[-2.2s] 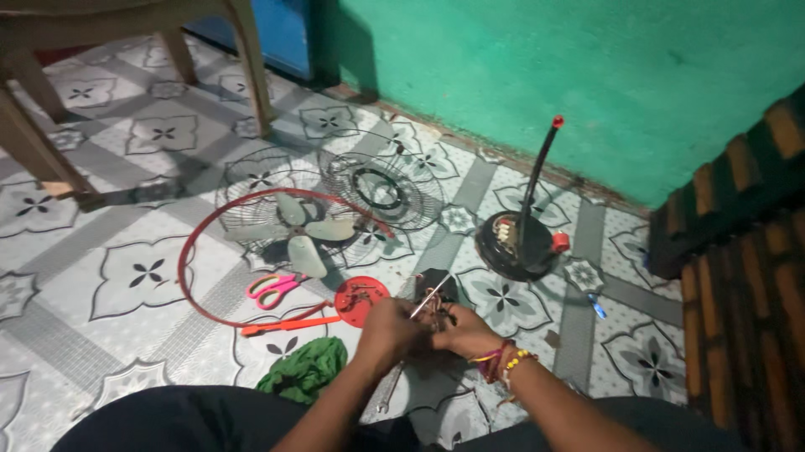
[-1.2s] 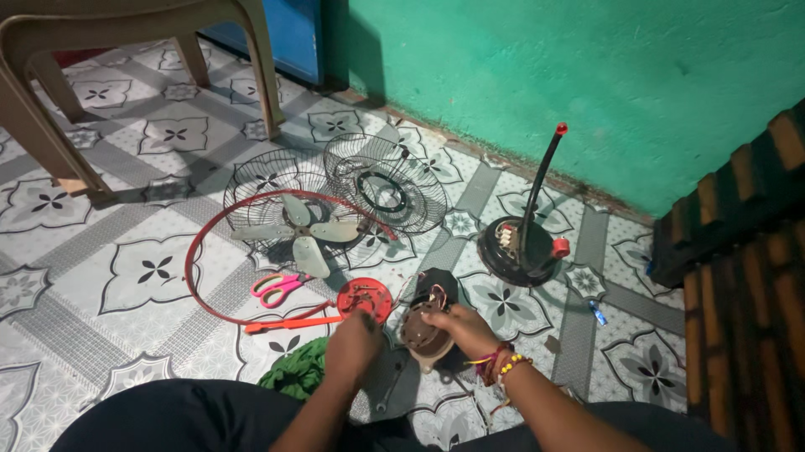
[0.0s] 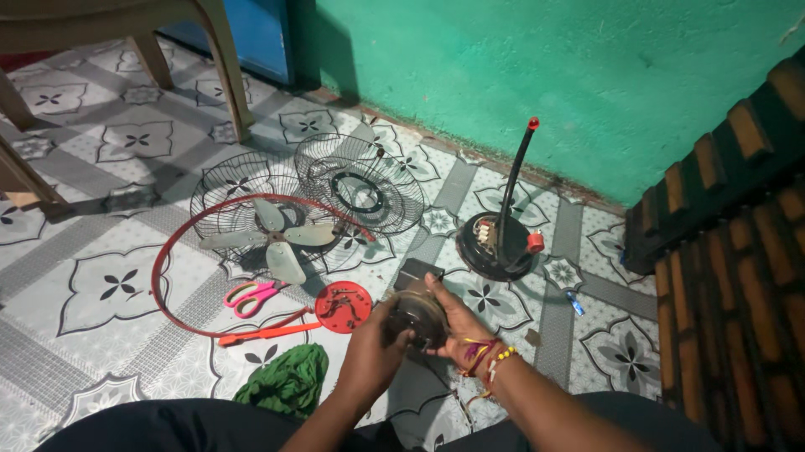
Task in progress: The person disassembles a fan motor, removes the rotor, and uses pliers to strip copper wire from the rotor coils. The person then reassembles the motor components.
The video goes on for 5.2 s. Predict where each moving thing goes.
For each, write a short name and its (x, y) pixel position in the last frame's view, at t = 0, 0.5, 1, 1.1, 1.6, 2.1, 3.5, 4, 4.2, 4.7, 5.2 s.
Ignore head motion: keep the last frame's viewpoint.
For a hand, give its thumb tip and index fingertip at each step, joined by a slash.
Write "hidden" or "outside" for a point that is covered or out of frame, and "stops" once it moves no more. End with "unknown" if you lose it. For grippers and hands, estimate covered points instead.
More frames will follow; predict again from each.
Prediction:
fan motor stator with copper coils: (418, 309) (437, 296) (444, 289) (451, 288) (440, 289) (404, 329) (403, 338) (403, 339) (403, 340) (407, 335) (407, 332)
brown metal motor rear cover: (421, 298) hidden hidden hidden hidden (409, 314) (427, 303) (439, 304) (443, 306) (446, 306) (446, 298)
dark vented motor front cover: (413, 325) (432, 311) (440, 305) (447, 303) (433, 306) (397, 342) hidden hidden hidden hidden hidden
left hand: (409, 336)/(397, 297) (425, 337)/(395, 334) (431, 344)/(422, 361) (416, 349)/(410, 363) (396, 307)/(389, 303) (426, 353)/(381, 324) (422, 367)/(391, 330) (426, 365)/(391, 321) (422, 367)/(388, 325) (423, 366)/(390, 327) (430, 360)/(394, 313)
right hand: (434, 280)/(422, 300) (467, 283)/(437, 288) (471, 274)/(444, 283) (477, 272)/(448, 280) (460, 271)/(435, 283) (413, 302)/(417, 296) (431, 272)/(420, 282) (446, 268)/(428, 285) (453, 272)/(435, 296) (463, 275)/(439, 303) (465, 268)/(442, 279)

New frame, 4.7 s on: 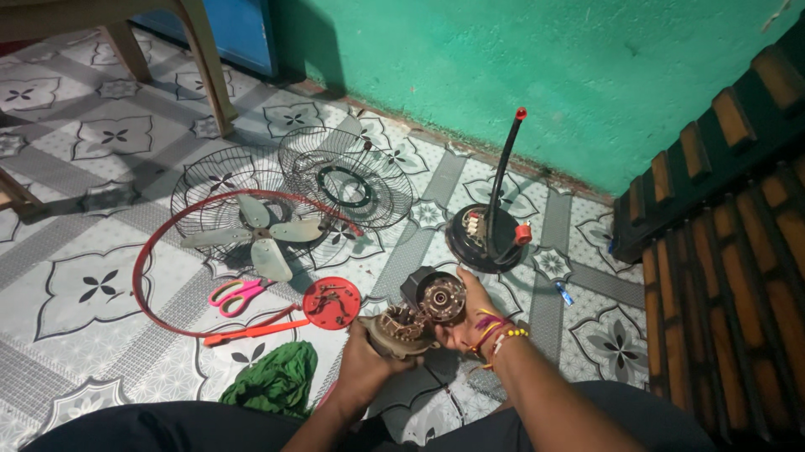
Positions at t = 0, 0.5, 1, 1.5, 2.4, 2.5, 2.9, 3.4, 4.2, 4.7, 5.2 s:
fan motor stator with copper coils: (401, 330) (401, 327) (399, 323) (400, 316) (435, 311) (437, 309) (427, 323) (408, 327) (407, 315) (408, 313) (401, 327)
brown metal motor rear cover: (441, 299) (441, 291) (439, 286) (432, 291) (430, 282) (430, 281) (429, 276) hidden hidden hidden hidden
dark vented motor front cover: hidden hidden hidden (398, 337) (443, 333) (443, 333) (438, 339) (429, 322) (423, 300) (427, 296) (411, 305)
black plastic motor housing: (416, 284) (411, 282) (400, 288) (391, 282) (391, 282) (391, 282) (391, 282) (391, 282) (371, 272) (396, 297) (428, 287)
pink-handled screwdriver: (324, 394) (324, 394) (324, 394) (324, 394) (324, 394) (324, 394) hidden hidden hidden hidden (354, 295)
left hand: (418, 361)/(384, 322) (425, 355)/(387, 308) (426, 359)/(397, 314) (416, 335)/(419, 322) (429, 340)/(414, 356) (418, 336)/(404, 357) (408, 316)/(417, 318) (401, 322)/(414, 324) (405, 318)/(416, 334) (337, 364)/(326, 363) (353, 304)/(343, 294)
right hand: (459, 267)/(434, 296) (460, 261)/(437, 271) (470, 260)/(429, 277) (455, 281)/(433, 310) (463, 291)/(436, 325) (463, 288)/(440, 314) (433, 291)/(427, 311) (445, 291)/(448, 330) (396, 325)/(432, 285) (398, 322)/(436, 281) (391, 332)/(418, 286)

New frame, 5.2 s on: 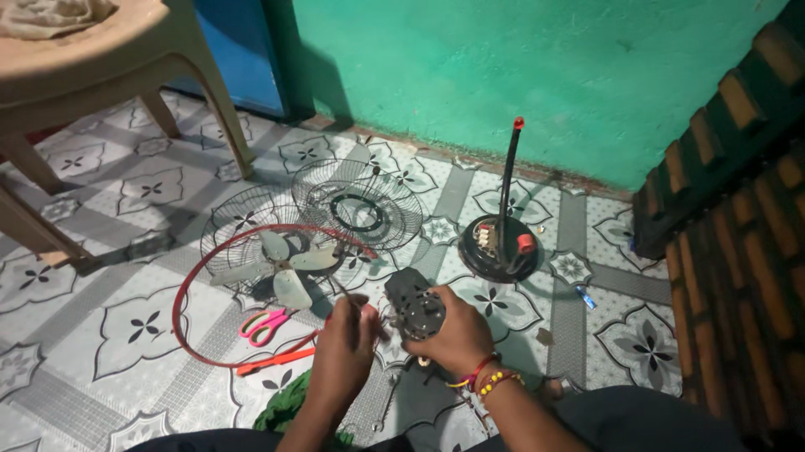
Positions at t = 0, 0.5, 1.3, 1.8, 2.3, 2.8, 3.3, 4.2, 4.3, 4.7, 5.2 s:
black plastic motor housing: (406, 288) (418, 278) (417, 274) (414, 279) (412, 279) (412, 277) (413, 274) (417, 273) (412, 277) (408, 279) (405, 275)
pink-handled screwdriver: (351, 304) (373, 276) (371, 298) (394, 285) (374, 288) (375, 309) (385, 284) (372, 284) (376, 308) (387, 298) (376, 297)
left hand: (367, 319)/(358, 311) (386, 290)/(391, 272) (407, 316)/(407, 282) (414, 311)/(410, 288) (388, 312)/(388, 291) (419, 310)/(408, 283) (403, 307)/(395, 279) (381, 311)/(382, 285) (400, 316)/(395, 287) (401, 319)/(396, 287) (395, 326)/(393, 292)

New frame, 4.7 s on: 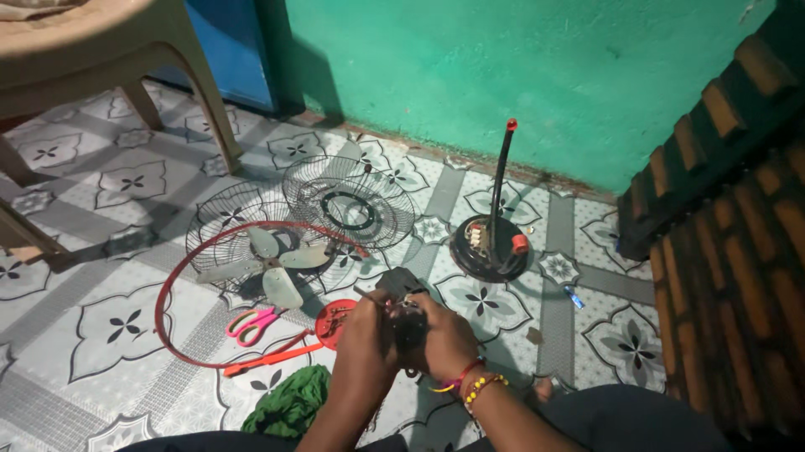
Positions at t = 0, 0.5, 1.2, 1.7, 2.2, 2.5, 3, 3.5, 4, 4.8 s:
fan motor stator with copper coils: hidden hidden hidden hidden (400, 331) (401, 342) (402, 342) (402, 344) (400, 345) (410, 348)
dark vented motor front cover: (409, 326) (406, 325) (406, 336) (402, 326) (417, 314) (412, 315) (416, 313) (414, 314) (413, 316) (424, 312)
black plastic motor housing: (400, 282) (397, 277) (401, 285) (400, 283) (397, 284) (392, 285) (390, 285) (383, 288) stops
pink-handled screwdriver: (375, 299) (363, 298) (364, 307) (350, 293) (355, 337) (391, 383) (384, 379) hidden hidden hidden
left hand: (388, 320)/(384, 288) (381, 327)/(381, 293) (379, 316)/(377, 287) (370, 304)/(364, 291) (369, 345)/(377, 353) (375, 319)/(398, 347) (379, 320)/(394, 335) (378, 316)/(396, 332) (377, 321)/(396, 345) (390, 324)/(402, 350)
right hand: (388, 346)/(404, 302) (392, 346)/(404, 299) (396, 337)/(401, 299) (398, 345)/(410, 304) (395, 337)/(414, 309) (392, 331)/(401, 309) (401, 318)/(408, 305) (404, 325)/(407, 299) (409, 326)/(407, 299) (405, 317)/(405, 304)

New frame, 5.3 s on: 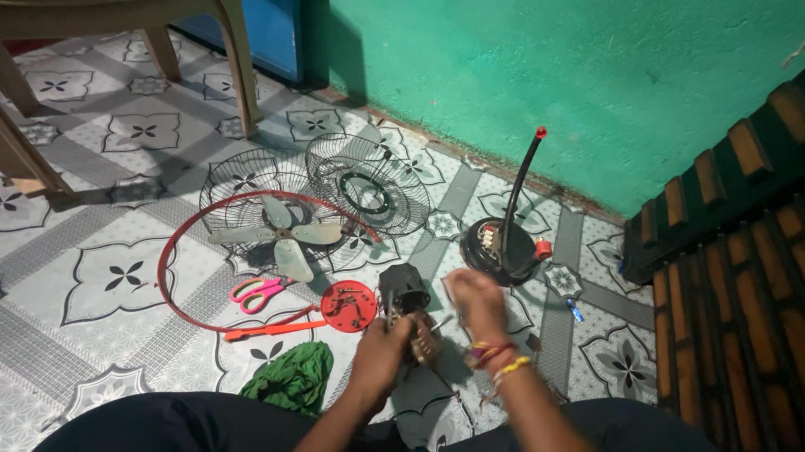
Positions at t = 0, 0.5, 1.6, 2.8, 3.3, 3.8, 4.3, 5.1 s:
fan motor stator with copper coils: (420, 336) (413, 338) (411, 325) (437, 327) (440, 327) (438, 332) (429, 337) (426, 333)
dark vented motor front cover: (463, 299) (464, 328) hidden hidden hidden hidden hidden hidden
black plastic motor housing: (402, 286) (407, 287) (403, 286) (395, 304) (397, 305) (395, 310) (400, 308) (389, 307)
pink-handled screwdriver: hidden hidden (404, 368) (382, 365) (368, 359) (360, 370) (353, 375) (337, 390)
left hand: (405, 319)/(408, 333) (388, 321)/(407, 333) (383, 316)/(416, 332) (379, 377)/(371, 369) (349, 375)/(346, 374) (334, 388)/(336, 374) (389, 335)/(377, 314) (416, 338)/(409, 322)
right hand: (453, 274)/(449, 268) (452, 306)/(460, 307) (426, 315)/(422, 311) (462, 300)/(436, 308) (472, 302)/(439, 310) (467, 303)/(439, 314) (449, 305)/(432, 315) (444, 298)/(424, 308)

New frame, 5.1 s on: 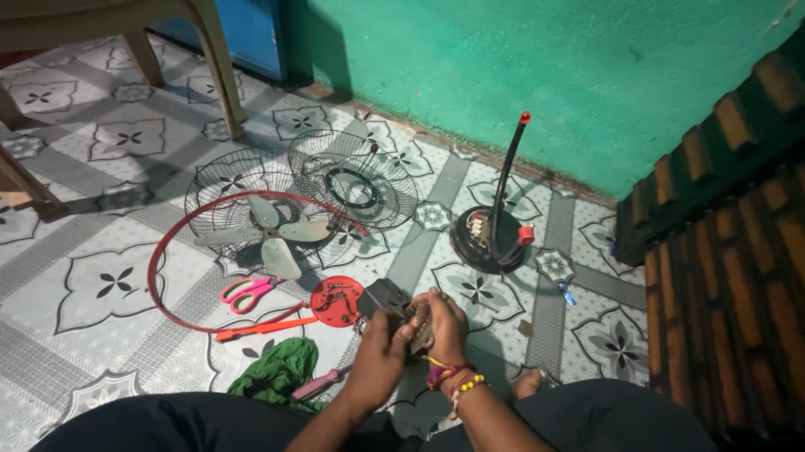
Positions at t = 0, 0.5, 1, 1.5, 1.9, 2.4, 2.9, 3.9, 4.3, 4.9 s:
fan motor stator with copper coils: (419, 324) (413, 325) (420, 321) (415, 318) (417, 317) (418, 318) (427, 319) (436, 301) (433, 299) (444, 297)
left hand: (409, 328)/(402, 314) (421, 326)/(403, 323) (425, 342)/(410, 299) (426, 334)/(405, 297) (411, 323)/(402, 303) (412, 319)/(398, 295) (428, 345)/(386, 289) (394, 329)/(385, 302) (402, 335)/(400, 319) (407, 328)/(407, 326)
right hand: (437, 290)/(417, 300) (444, 290)/(414, 299) (456, 283)/(424, 292) (437, 289)/(426, 303) (429, 299)/(420, 310) (432, 307)/(422, 309) (455, 289)/(428, 292) (466, 283)/(425, 285) (463, 281)/(423, 286) (473, 282)/(434, 283)

